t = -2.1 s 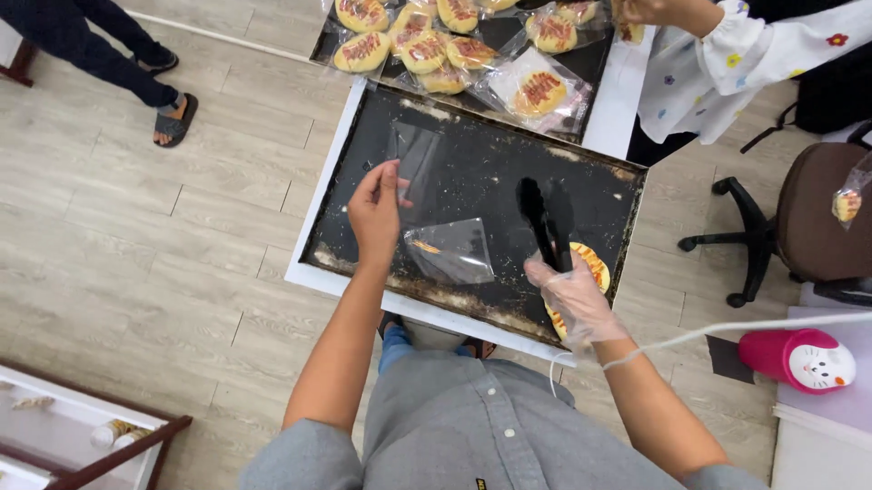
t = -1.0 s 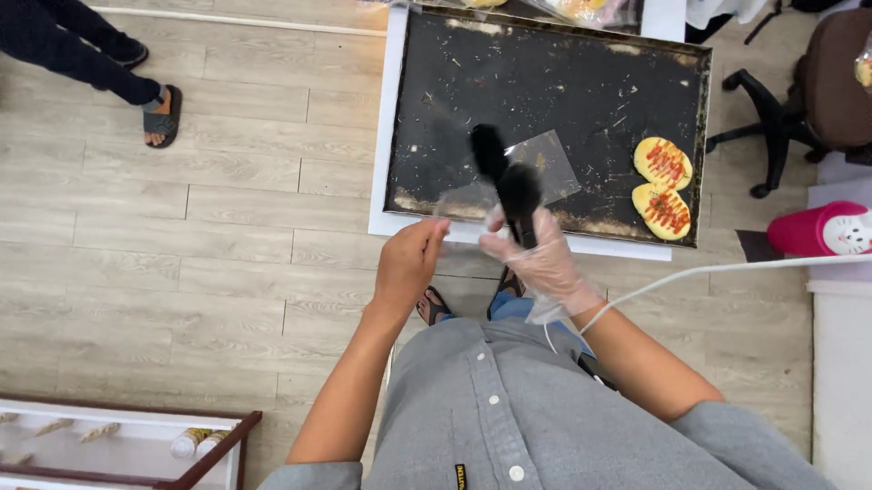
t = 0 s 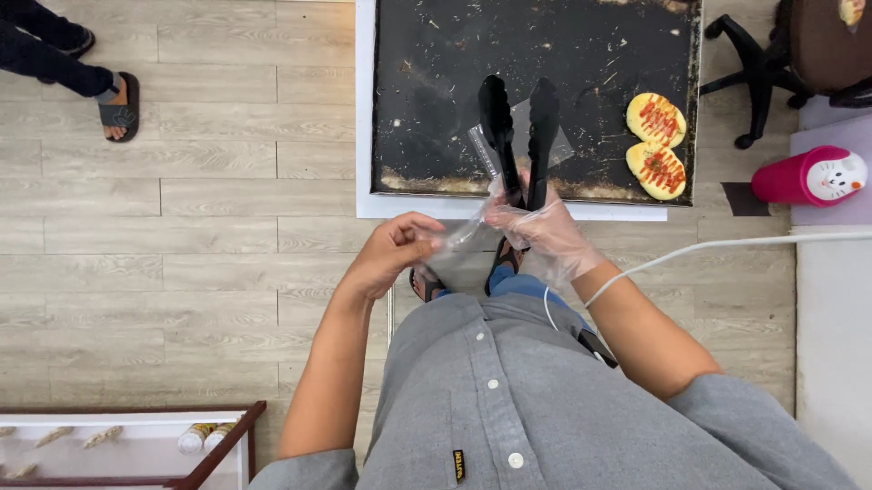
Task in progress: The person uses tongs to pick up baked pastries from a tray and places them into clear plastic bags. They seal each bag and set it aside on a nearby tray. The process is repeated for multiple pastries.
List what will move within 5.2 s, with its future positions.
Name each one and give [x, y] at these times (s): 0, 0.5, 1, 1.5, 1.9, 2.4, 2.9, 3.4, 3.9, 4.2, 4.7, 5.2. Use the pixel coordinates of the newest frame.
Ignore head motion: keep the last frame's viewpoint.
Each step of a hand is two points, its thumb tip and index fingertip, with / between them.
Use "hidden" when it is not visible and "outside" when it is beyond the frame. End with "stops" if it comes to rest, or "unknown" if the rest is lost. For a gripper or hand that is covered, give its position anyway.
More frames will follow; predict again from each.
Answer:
black tongs: [520, 143] [463, 184] [515, 145] [547, 165] [605, 124] [591, 156] [711, 103] [725, 123] [715, 144] [710, 127] [711, 136] [698, 167]
small clear plastic bag: [463, 238] [460, 249] [472, 196] [524, 137] [611, 120] [575, 146] [489, 122] [443, 113] [478, 109] [499, 114] [466, 158] [427, 173]
oval pastry with red sauce: [655, 120] [655, 120] [655, 120] [655, 120] [655, 120] [655, 120] [655, 120] [655, 120] [653, 120] [649, 119] [648, 120] [634, 156]
left hand: [443, 240]/[439, 226] [466, 232]/[458, 225] [444, 199]/[449, 189] [523, 168]/[529, 144] [648, 202]/[643, 185] [546, 113]/[549, 118] [455, 88]/[468, 97] [413, 77]/[428, 90] [448, 66]/[459, 79] [472, 78]/[484, 90] [436, 130]/[447, 136] [392, 149]/[405, 150]
right hand: [479, 214]/[495, 190] [455, 231]/[465, 205] [498, 203]/[501, 191] [574, 185]/[579, 208] [618, 150]/[619, 157] [619, 176]/[604, 164] [700, 130]/[733, 109] [741, 118]/[753, 168] [734, 146]/[726, 186] [734, 142]/[737, 157] [735, 146]/[732, 174] [712, 183]/[716, 159]

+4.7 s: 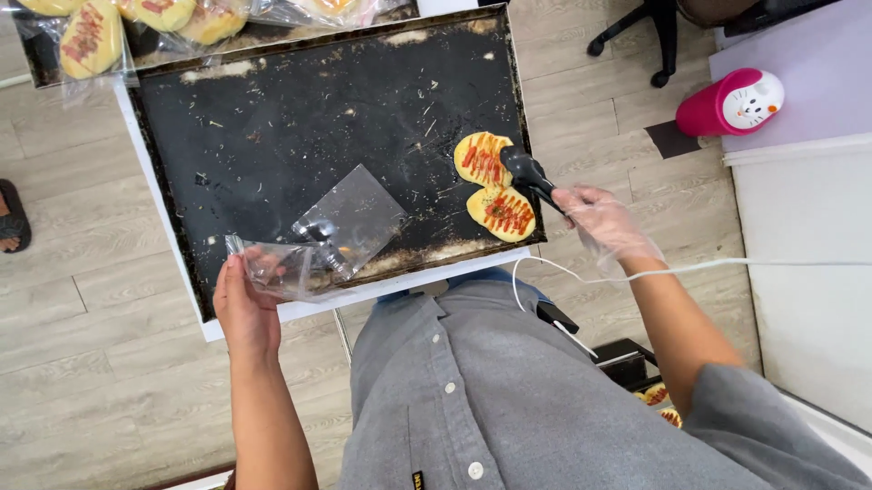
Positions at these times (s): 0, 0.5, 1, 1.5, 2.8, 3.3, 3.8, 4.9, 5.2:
black tongs: [534, 180] [536, 207] [521, 217] [502, 170] [501, 161] [489, 164] [488, 168] [500, 193] [496, 194]
small clear plastic bag: [282, 269] [243, 298] [252, 316] [250, 317] [385, 348] [455, 384] [549, 369] [477, 318] [492, 253]
oval pastry with red sauce: [484, 158] [485, 193] [479, 202] [465, 158] [336, 157] stops
oval pastry with red sauce: [501, 212] [501, 212] [501, 212] [501, 212] [501, 212] [506, 222] [499, 217] [488, 240] [482, 235]
left hand: [232, 258]/[253, 255] [190, 293]/[209, 286] [194, 310]/[214, 301] [198, 308]/[217, 300] [344, 365]/[356, 347] [424, 413]/[426, 394] [535, 407]/[529, 391] [459, 372]/[457, 347] [461, 314]/[460, 289]
right hand: [557, 190]/[564, 215] [551, 224]/[553, 193] [537, 241]/[534, 198] [517, 184]/[522, 163] [520, 147]/[505, 131] [499, 152]/[486, 131] [507, 149]/[495, 142] [526, 175]/[517, 175] [523, 176]/[518, 180]

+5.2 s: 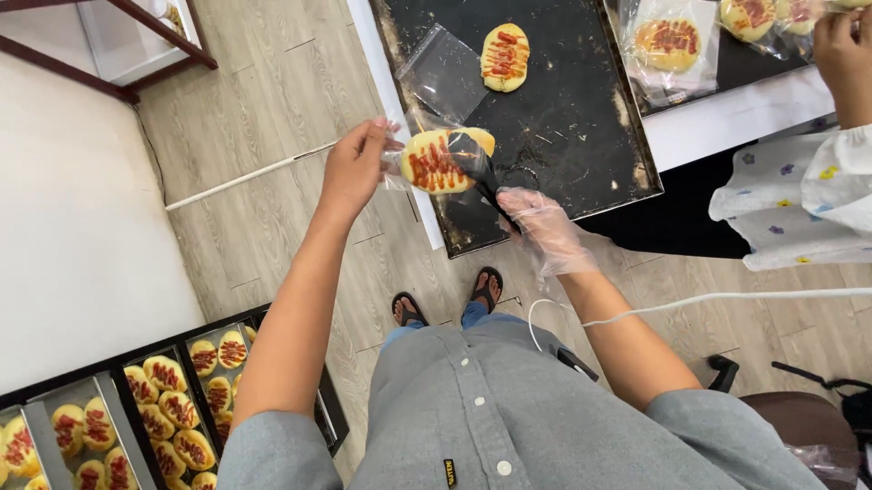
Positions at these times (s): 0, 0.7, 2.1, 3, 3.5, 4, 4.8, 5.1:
black tongs: [482, 180] [426, 163] [401, 103] [491, 95] outside outside [712, 94] [717, 94]
small clear plastic bag: [429, 157] [409, 165] [423, 113] [437, 164] [607, 51] outside stops
oval pastry with red sauce: [444, 159] [397, 159] [398, 99] [427, 162] [609, 52] outside stops
large crumpled clear plastic wrapper: hidden hidden hidden hidden hidden hidden [610, 40] [553, 52]
left hand: [372, 119]/[394, 130] [423, 127]/[427, 129] [343, 96]/[361, 87] [409, 128]/[416, 120] [479, 103]/[488, 94] [547, 79]/[554, 78] [617, 23]/[611, 31] [531, 39]/[532, 39]
right hand: [502, 204]/[498, 200] [443, 177]/[447, 168] [403, 136]/[413, 132] [434, 131]/[458, 138] outside outside [661, 120]/[673, 113] [655, 122]/[665, 123]

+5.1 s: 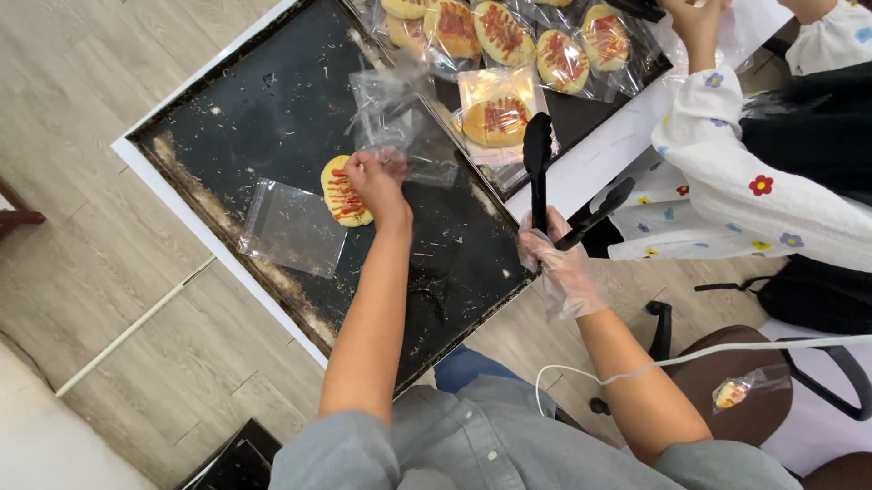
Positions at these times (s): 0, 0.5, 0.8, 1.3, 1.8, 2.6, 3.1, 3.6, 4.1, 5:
black tongs: [561, 193] [507, 190] [509, 211] [501, 261] [356, 277] [624, 396] [644, 370] [536, 324] [420, 414] [300, 454]
small clear plastic bag: [294, 227] [294, 227] [294, 227] [311, 230] [432, 339] [487, 285] [487, 285] [450, 347] [432, 408] [335, 429]
large crumpled clear plastic wrapper: [399, 125] [298, 105] [269, 91] [357, 138] stops
left hand: [367, 156]/[368, 152] [277, 157]/[264, 163] [261, 124]/[250, 124] [290, 229]/[257, 228] [331, 351]/[315, 337] [386, 457]/[394, 447] [503, 325]/[483, 316] [484, 427]/[479, 400] [411, 482]/[405, 462] outside
right hand: [516, 233]/[526, 230] [471, 242]/[480, 237] [477, 260]/[487, 255] [478, 307]/[469, 260] [353, 342]/[368, 321] [556, 397]/[569, 405] [578, 396]/[595, 394] [505, 395]/[523, 370] [449, 443]/[448, 428] [334, 481]/[331, 468]

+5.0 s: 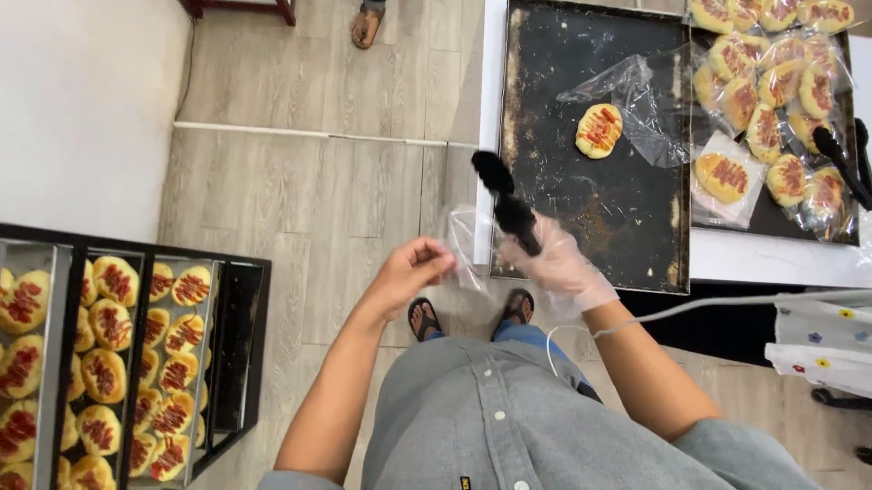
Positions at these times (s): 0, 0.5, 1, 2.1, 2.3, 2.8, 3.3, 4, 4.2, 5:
black tongs: [507, 204] [521, 182] [576, 174] [586, 157] [557, 147] [551, 155] [512, 156] [614, 120] [607, 132] [556, 167]
small clear plastic bag: [470, 248] [494, 215] [552, 231] [543, 227] [521, 218] [506, 221] [472, 200] [486, 158] [521, 171] [540, 186]
left hand: [452, 259]/[450, 254] [519, 242]/[515, 225] [574, 238]/[573, 226] [531, 203]/[531, 198] [507, 190]/[510, 183] [478, 189]/[492, 185] [463, 173]/[472, 179] [502, 187]/[497, 185] [506, 192]/[516, 191] [576, 191]/[568, 194]
right hand: [502, 245]/[511, 234] [508, 229]/[526, 222] [564, 225]/[578, 213] [569, 202]/[587, 197] [546, 194]/[563, 191] [529, 202]/[541, 194] [508, 191]/[514, 178] [568, 175]/[583, 168] [598, 183]/[619, 180] [577, 180]/[583, 185]

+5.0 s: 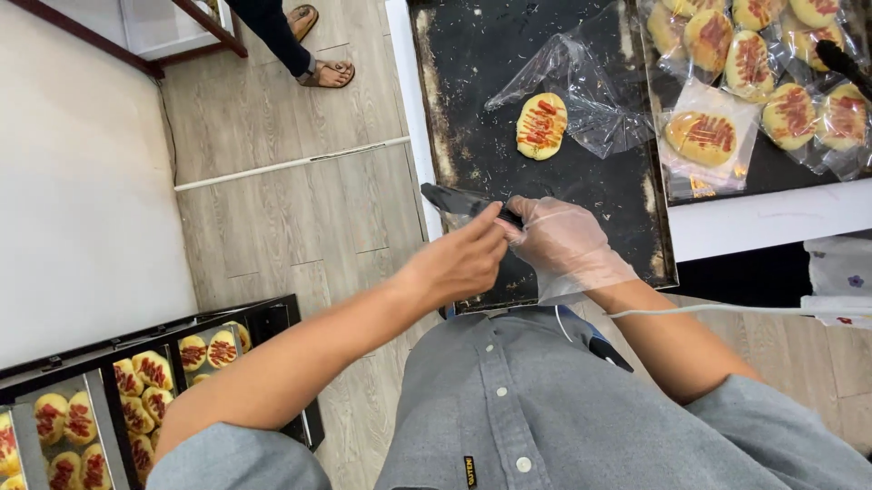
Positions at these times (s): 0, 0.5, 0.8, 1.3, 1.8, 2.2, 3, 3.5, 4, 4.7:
black tongs: [473, 208] [450, 225] [435, 243] [455, 234] [486, 235] [583, 175] [507, 127] [512, 155] [519, 154] [474, 229]
small clear plastic bag: [474, 218] [458, 237] [433, 238] [450, 234] [419, 225] [360, 227] [320, 272] [306, 288] [310, 289] [335, 250]
oval pastry with red sauce: [541, 125] [541, 125] [541, 125] [541, 125] [541, 125] [541, 125] [459, 110] [458, 135] [454, 143] [434, 221]
left hand: [482, 248]/[478, 250] [418, 188]/[398, 151] [389, 175]/[401, 187] [408, 178]/[412, 194] [393, 212]/[393, 195] [323, 225]/[339, 215] [279, 272]/[301, 260] [270, 286]/[295, 273] [275, 285]/[300, 274] [306, 239]/[317, 229]
right hand: [492, 223]/[511, 215] [467, 232]/[459, 238] [459, 248]/[458, 258] [475, 238]/[469, 239] [511, 240]/[514, 240] [597, 181]/[589, 205] [504, 128]/[525, 138] [520, 152]/[539, 155] [531, 168]/[556, 175] [493, 239]/[499, 227]

